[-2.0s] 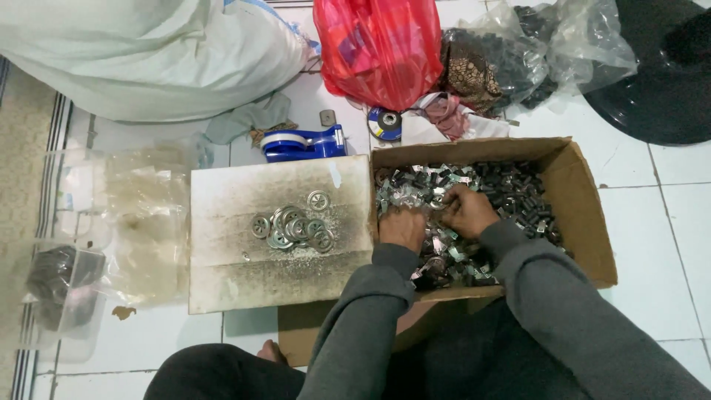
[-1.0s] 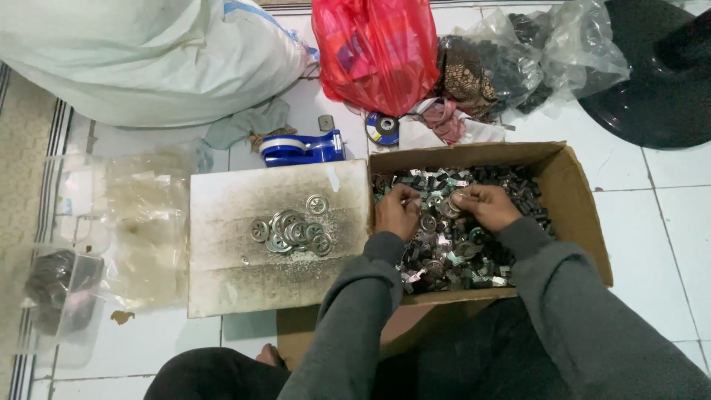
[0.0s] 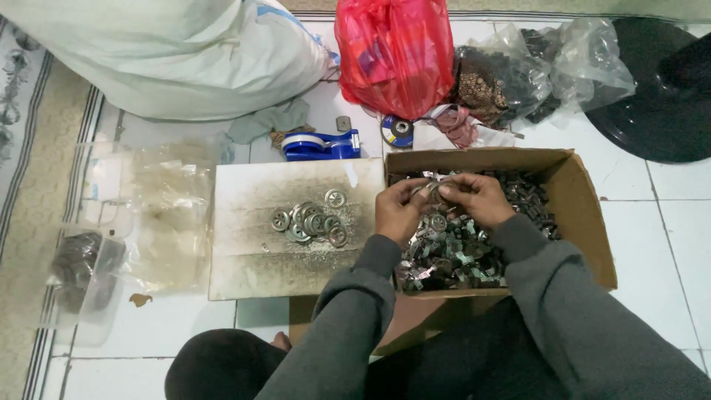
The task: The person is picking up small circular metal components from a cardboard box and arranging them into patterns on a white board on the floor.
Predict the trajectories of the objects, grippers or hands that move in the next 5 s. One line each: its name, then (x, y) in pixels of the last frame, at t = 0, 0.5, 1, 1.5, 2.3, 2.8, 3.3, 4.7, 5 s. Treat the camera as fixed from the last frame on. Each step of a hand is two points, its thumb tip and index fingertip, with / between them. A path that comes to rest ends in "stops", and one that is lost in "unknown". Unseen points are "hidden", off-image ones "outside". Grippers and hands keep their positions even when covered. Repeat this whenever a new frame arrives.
round slotted metal disc: (437, 192) (343, 206) (341, 220) stops
round slotted metal disc: (421, 193) (327, 202) (308, 207) hidden hidden hidden hidden hidden hidden
round slotted metal disc: hidden hidden hidden hidden (454, 224) (465, 213) (477, 202) (428, 193) (363, 200)
round slotted metal disc: hidden hidden hidden hidden (447, 206) (442, 210) (438, 213) (420, 208) (361, 217)
left hand: (428, 189)/(427, 180) (332, 200)/(328, 188) (307, 207)/(306, 200) (418, 231)/(421, 223) (423, 229)/(419, 229) (434, 232)/(432, 224) (441, 217)/(441, 213) (407, 196)/(408, 193) (351, 208)/(347, 207)
right hand: (441, 190)/(442, 184) (348, 203)/(351, 195) (355, 203)/(349, 191) (448, 203)/(446, 198) (453, 220)/(454, 213) (449, 217)/(451, 204) (465, 201)/(468, 200) (432, 190)/(432, 178) (363, 200)/(363, 185)

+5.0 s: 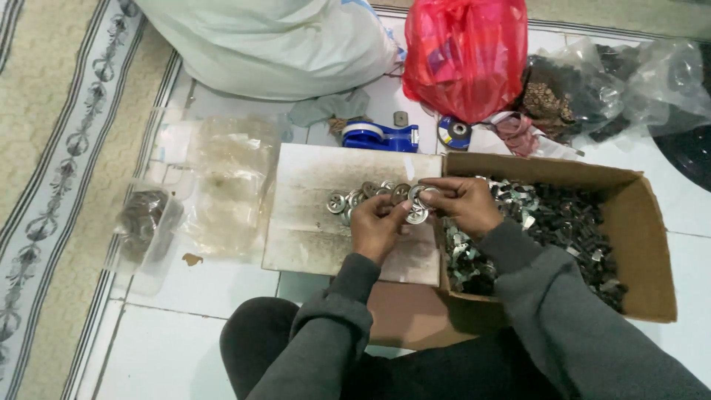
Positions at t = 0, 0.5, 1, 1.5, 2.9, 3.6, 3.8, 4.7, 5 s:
round slotted metal disc: (420, 196) (365, 203) (392, 195) hidden hidden hidden hidden hidden hidden
round slotted metal disc: (414, 212) (358, 214) hidden hidden hidden hidden hidden hidden hidden
round slotted metal disc: hidden hidden hidden hidden hidden (487, 227) (492, 226) (491, 213) (459, 204)
round slotted metal disc: hidden hidden hidden hidden hidden (523, 239) (518, 233) (503, 211) (481, 204)
left hand: (409, 202)/(402, 201) (349, 209)/(344, 205) (361, 212)/(364, 203) (482, 255)/(482, 249) (480, 240)/(475, 239) (484, 229)/(478, 221) (492, 226)/(487, 219) (501, 215)/(488, 206) (459, 208)/(452, 194)
right hand: (421, 195)/(422, 181) (359, 202)/(365, 188) (407, 192)/(405, 182) (513, 227)/(512, 220) (529, 253)/(524, 242) (530, 238)/(528, 234) (530, 234)/(522, 229) (510, 213)/(511, 207) (474, 200)/(474, 191)

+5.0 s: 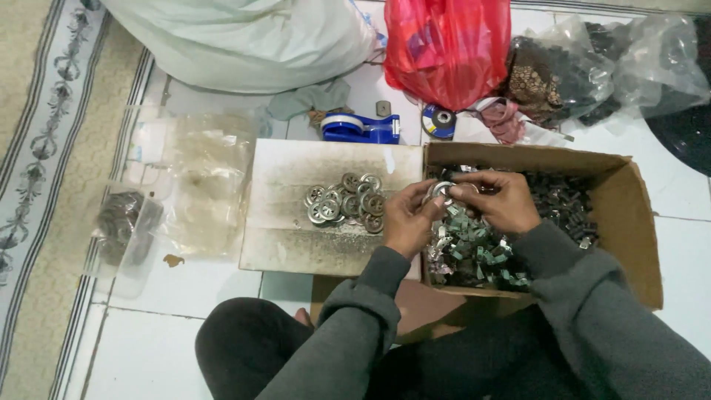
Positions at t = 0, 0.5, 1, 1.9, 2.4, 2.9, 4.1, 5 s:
round slotted metal disc: (441, 192) (338, 187) (320, 187) hidden hidden hidden hidden hidden
round slotted metal disc: (463, 191) (363, 180) (340, 184) hidden hidden hidden hidden hidden
left hand: (441, 196)/(434, 181) (354, 188)/(342, 172) (329, 186)/(324, 174) (339, 197)/(328, 168) (348, 207)/(342, 183) (351, 204)/(345, 184) (455, 274)/(454, 269) (452, 245)/(447, 250)
right hand: (456, 188)/(456, 178) (365, 178)/(371, 170) (347, 183)/(348, 169) (354, 182)/(349, 177) (360, 185)/(360, 181) (356, 182)/(360, 178) (466, 230)/(459, 204) (464, 237)/(449, 215)

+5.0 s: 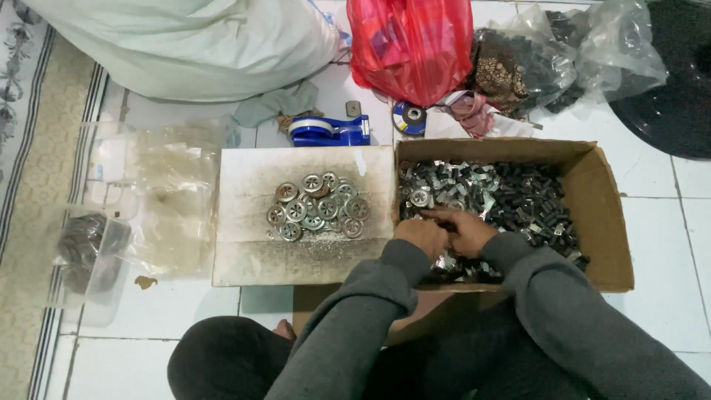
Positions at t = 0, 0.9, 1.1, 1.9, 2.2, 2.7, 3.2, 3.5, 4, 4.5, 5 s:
left hand: (430, 243)/(425, 249) (422, 221)/(414, 223) (430, 230)/(420, 223) (475, 214)/(464, 201) (450, 199)/(450, 200) (438, 199)/(436, 192) (436, 248)/(430, 250) (433, 251)/(429, 257) (445, 205)/(442, 199) (443, 204)/(434, 186) (444, 202)/(441, 196)
right hand: (442, 235)/(426, 214) (446, 241)/(440, 210) (447, 233)/(447, 218) (475, 203)/(475, 192) (469, 197)/(471, 186) (458, 207)/(456, 198) (446, 235)/(443, 219) (462, 225)/(465, 214) (472, 199)/(477, 196) (482, 198)/(479, 179) (469, 192)/(469, 191)

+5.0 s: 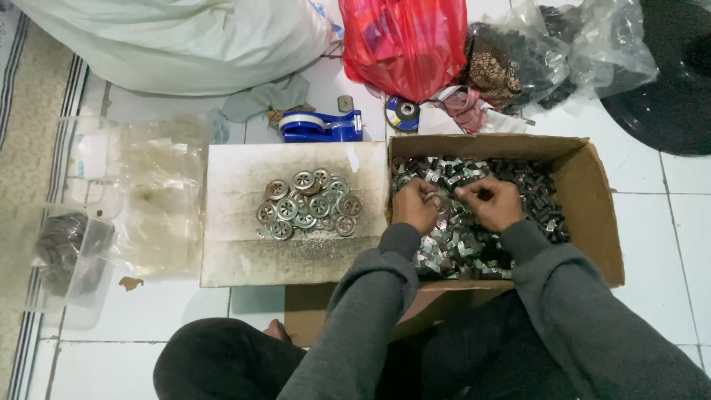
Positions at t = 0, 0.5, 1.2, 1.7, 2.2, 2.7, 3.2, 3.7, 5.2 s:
round slotted metal disc: (437, 202) hidden hidden (444, 188) (447, 182) (421, 179) (326, 185) (299, 180) hidden
round slotted metal disc: hidden hidden (464, 194) (470, 189) (471, 178) (435, 178) (343, 183) (322, 185) (296, 205)
left hand: (437, 198)/(434, 192) (428, 216)/(427, 216) (432, 228)/(433, 231) (452, 188)/(445, 177) (446, 185)/(439, 174) (415, 177)/(416, 166) (317, 189)/(301, 185) (305, 190)/(296, 182) (415, 248)/(415, 255)
right hand: (462, 187)/(463, 187) (436, 206)/(436, 189) (470, 187)/(470, 192) (467, 192)/(468, 187) (466, 182)/(474, 166) (432, 179)/(439, 160) (334, 185)/(339, 174) (315, 188)/(322, 177) (438, 242)/(436, 223)

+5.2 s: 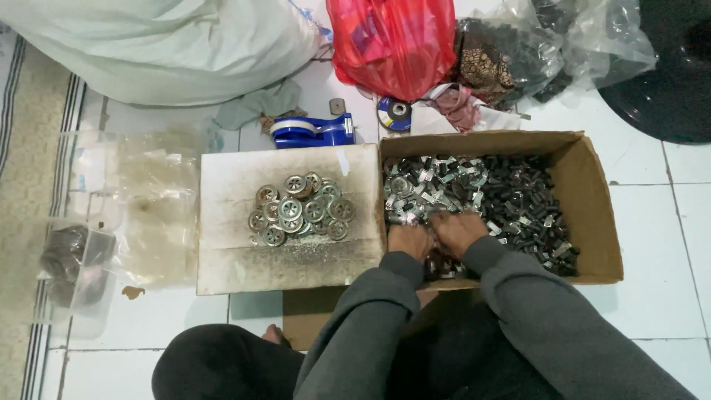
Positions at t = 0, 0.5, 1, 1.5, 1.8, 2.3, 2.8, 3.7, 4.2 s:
round slotted metal disc: hidden hidden hidden hidden hidden hidden (460, 218) (471, 199) (470, 204)
left hand: (415, 246)/(414, 254) (424, 259)/(419, 264) (423, 271)/(424, 272) (428, 262)/(422, 261) (427, 226)/(420, 217) (427, 238)/(424, 240) (430, 222)/(426, 225) (431, 199)/(427, 176) (450, 207)/(448, 189)
right hand: (438, 240)/(434, 220) (435, 264)/(414, 251) (441, 271)/(427, 261) (470, 276)/(467, 275) (486, 220)/(465, 195) (464, 249)/(466, 228) (465, 221)/(467, 204) (472, 200)/(478, 193) (469, 203)/(466, 192)

